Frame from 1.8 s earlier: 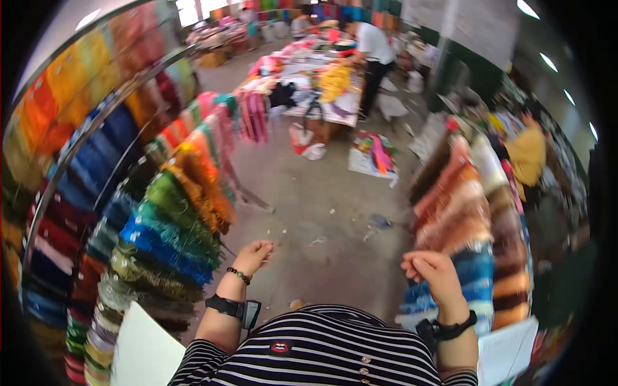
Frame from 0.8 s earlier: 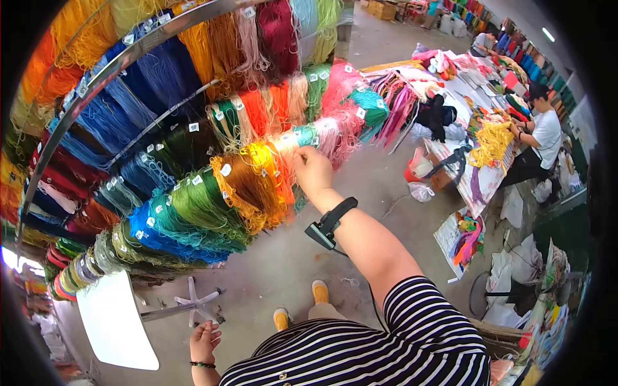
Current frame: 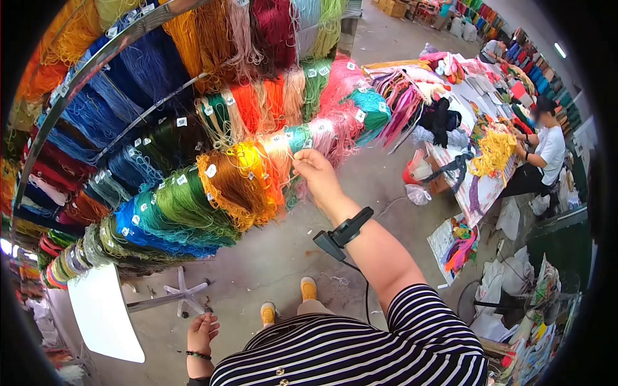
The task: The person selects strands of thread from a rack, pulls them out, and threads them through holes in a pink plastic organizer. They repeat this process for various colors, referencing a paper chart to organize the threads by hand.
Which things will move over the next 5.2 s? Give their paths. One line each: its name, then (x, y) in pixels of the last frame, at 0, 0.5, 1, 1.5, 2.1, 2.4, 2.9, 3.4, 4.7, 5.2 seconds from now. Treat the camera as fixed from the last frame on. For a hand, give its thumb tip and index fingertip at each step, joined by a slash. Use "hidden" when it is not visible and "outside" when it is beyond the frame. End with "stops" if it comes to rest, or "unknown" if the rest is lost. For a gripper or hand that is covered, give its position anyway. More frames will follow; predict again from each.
pale peach thread strand: (293, 168) (292, 159) (295, 156) (312, 173) (371, 368) outside outside hidden hidden hidden
left hand: (207, 317)/(210, 315) (210, 317)/(213, 314) (211, 315)/(214, 312) (216, 304)/(219, 303) (270, 292)/(275, 289) outside outside unknown
right hand: (293, 163)/(293, 160) (289, 162)/(292, 160) (297, 161)/(296, 161) (329, 188)/(327, 192) (371, 383)/(369, 381) outside outside unknown

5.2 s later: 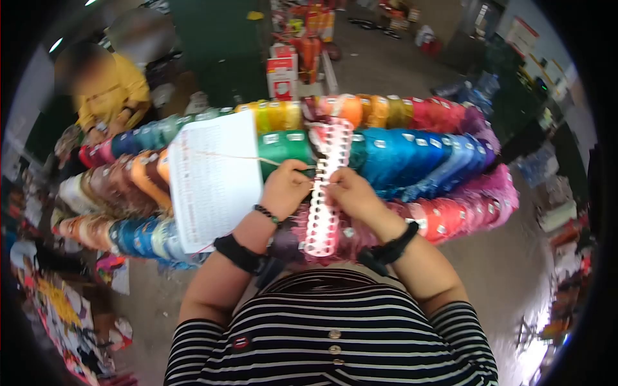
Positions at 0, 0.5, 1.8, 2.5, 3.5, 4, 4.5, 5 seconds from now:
pink plastic thread organizer: (327, 188) (330, 188) (348, 182) stops
pale peach thread strand: (315, 183) (335, 193) (287, 216) stops
left hand: (311, 184)/(304, 169) (324, 200)/(328, 174) (166, 208)/(164, 201) (169, 199)/(171, 196) stops
right hand: (327, 187)/(331, 184) (335, 186)/(335, 184) (384, 119)/(387, 121) (349, 119)/(346, 122) (342, 98)/(343, 99) (340, 100)/(341, 102) (346, 96)/(344, 97) (339, 93)/(341, 97)

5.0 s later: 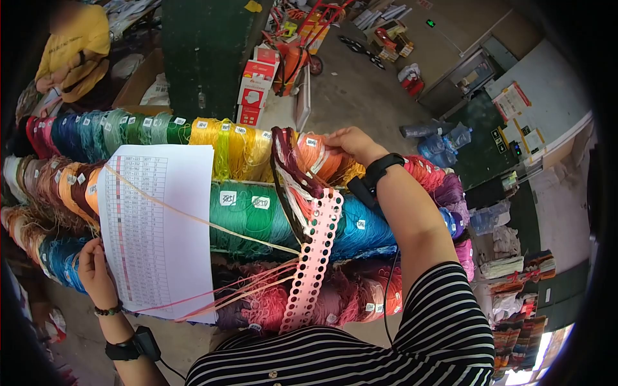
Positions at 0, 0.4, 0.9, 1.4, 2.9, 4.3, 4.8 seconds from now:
pink plastic thread organizer: (315, 259) (315, 259) (315, 259) (315, 259) (315, 259) (302, 266) (303, 267)
salmon pink thread strand: hidden (320, 153) (317, 149) (318, 151) (409, 290) (400, 272) (400, 270)
left hand: (96, 249)/(98, 240) (96, 249)/(98, 241) (97, 248)/(100, 241) (96, 249)/(99, 241) (281, 298)/(282, 286) (297, 284)/(294, 256) (296, 281)/(295, 253)
right hand: (325, 138)/(326, 143) (315, 139)/(322, 143) (311, 138)/(324, 143) (316, 138)/(319, 140) (336, 307)/(329, 302) (314, 280)/(313, 274) (315, 282)/(311, 271)

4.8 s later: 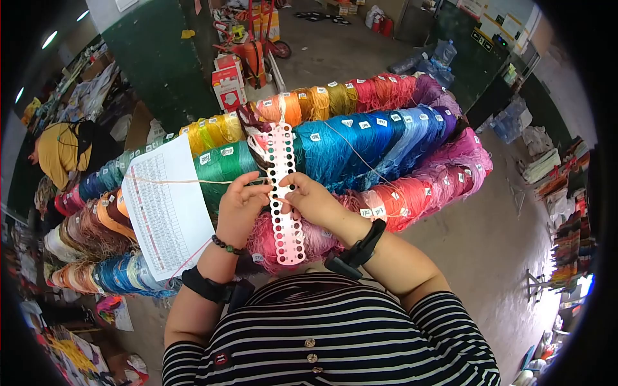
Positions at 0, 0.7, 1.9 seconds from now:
salmon pink thread strand: (364, 160) (365, 161) (221, 255)
left hand: (262, 194)/(257, 175) (259, 189)/(251, 170) (159, 319)/(161, 319)
right hand: (287, 196)/(282, 189) (288, 195)/(286, 188) (292, 201)/(296, 191)

